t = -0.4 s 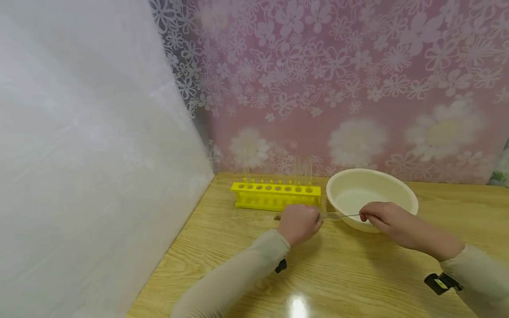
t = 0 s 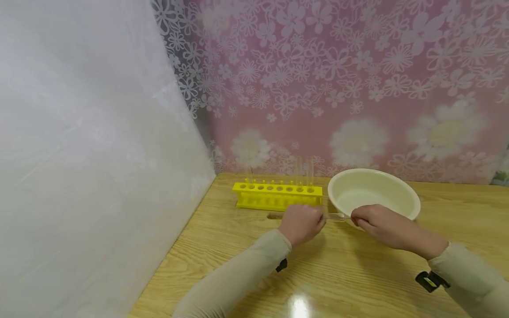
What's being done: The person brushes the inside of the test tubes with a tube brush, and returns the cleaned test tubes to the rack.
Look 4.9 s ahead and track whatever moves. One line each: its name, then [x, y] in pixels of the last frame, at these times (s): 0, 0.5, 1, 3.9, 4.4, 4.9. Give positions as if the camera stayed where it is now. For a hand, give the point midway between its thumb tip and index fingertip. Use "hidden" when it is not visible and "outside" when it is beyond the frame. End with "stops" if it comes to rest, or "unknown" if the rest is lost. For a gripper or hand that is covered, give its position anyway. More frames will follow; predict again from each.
wire tube brush with brown bristles: [320, 216] [327, 219] [341, 217] hidden hidden hidden
clear glass test tube: [307, 216] [312, 219] [304, 217] [303, 212] [304, 209] [308, 205]
left hand: [323, 219] [328, 221] [321, 220] [316, 214] [319, 212] [325, 207]
right hand: [359, 222] [370, 225] [392, 222] unknown

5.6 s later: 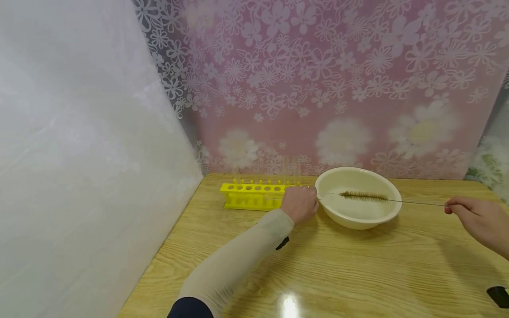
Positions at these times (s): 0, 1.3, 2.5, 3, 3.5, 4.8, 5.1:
clear glass test tube: [303, 195] [309, 190] [303, 191] [283, 178] [258, 166] [255, 163] [251, 164]
left hand: [317, 197] [319, 193] [320, 194] [297, 179] [267, 159] [261, 162] [259, 162]

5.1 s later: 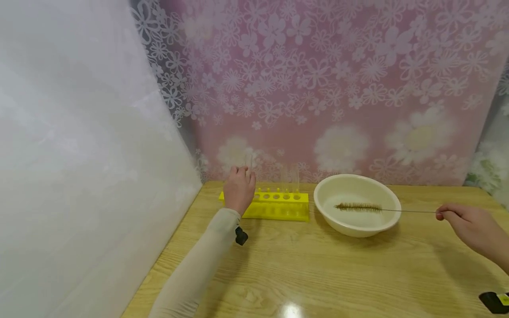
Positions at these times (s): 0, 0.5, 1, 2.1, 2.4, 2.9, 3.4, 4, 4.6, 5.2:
clear glass test tube: [285, 178] [285, 178] [285, 178] [285, 178] [285, 178] [285, 179] [285, 179] [285, 177] [286, 174] [299, 187]
left hand: [257, 170] [252, 176] [251, 175] [283, 187] [290, 180] [294, 182] [295, 182] [295, 181] [294, 171] [311, 182]
right hand: [442, 210] [443, 208] [441, 207] [430, 204] [430, 203] [433, 204] [428, 203] [419, 206] [421, 206] [427, 200]

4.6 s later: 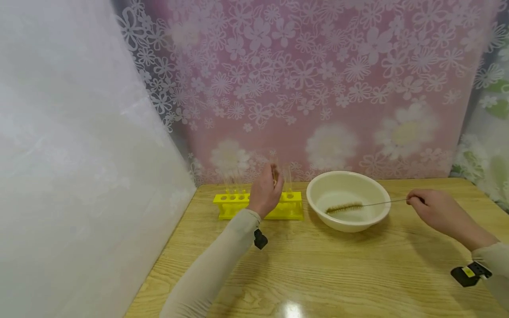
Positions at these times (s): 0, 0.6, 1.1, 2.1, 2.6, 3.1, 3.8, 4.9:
wire tube brush with brown bristles: [363, 206] [365, 198] [374, 191] [373, 187] [375, 191] [366, 196] [337, 201] [319, 205]
clear glass test tube: [278, 174] [291, 186] [301, 197] [304, 198] [307, 200] [309, 205] stops
left hand: [285, 170] [302, 180] [314, 198] [317, 201] [320, 202] [325, 206] [328, 207] [331, 206]
right hand: [408, 199] [414, 192] [428, 185] [430, 180] [430, 183] [416, 183] [377, 193] [351, 199]

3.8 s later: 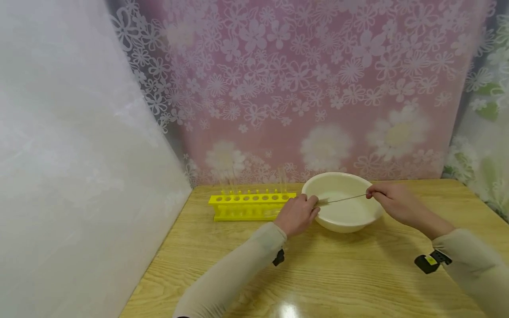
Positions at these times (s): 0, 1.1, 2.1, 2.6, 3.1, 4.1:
wire tube brush with brown bristles: [332, 201] [313, 206] [316, 210] [316, 212] stops
right hand: [371, 194] [345, 200] [350, 211] [352, 213] [352, 212] [350, 218]

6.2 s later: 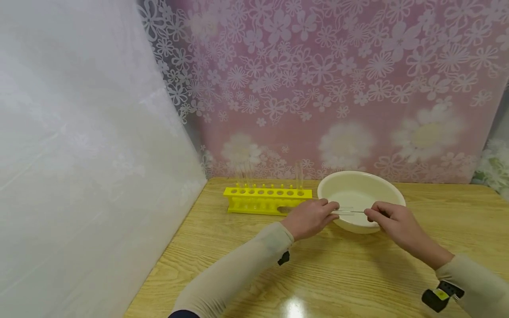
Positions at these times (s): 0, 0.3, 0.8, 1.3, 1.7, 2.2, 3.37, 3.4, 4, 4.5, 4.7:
right hand: [371, 217] [371, 213] [366, 218] [369, 212] [363, 206] [368, 213] [363, 209] [362, 209] [365, 217] [367, 211] [365, 210]

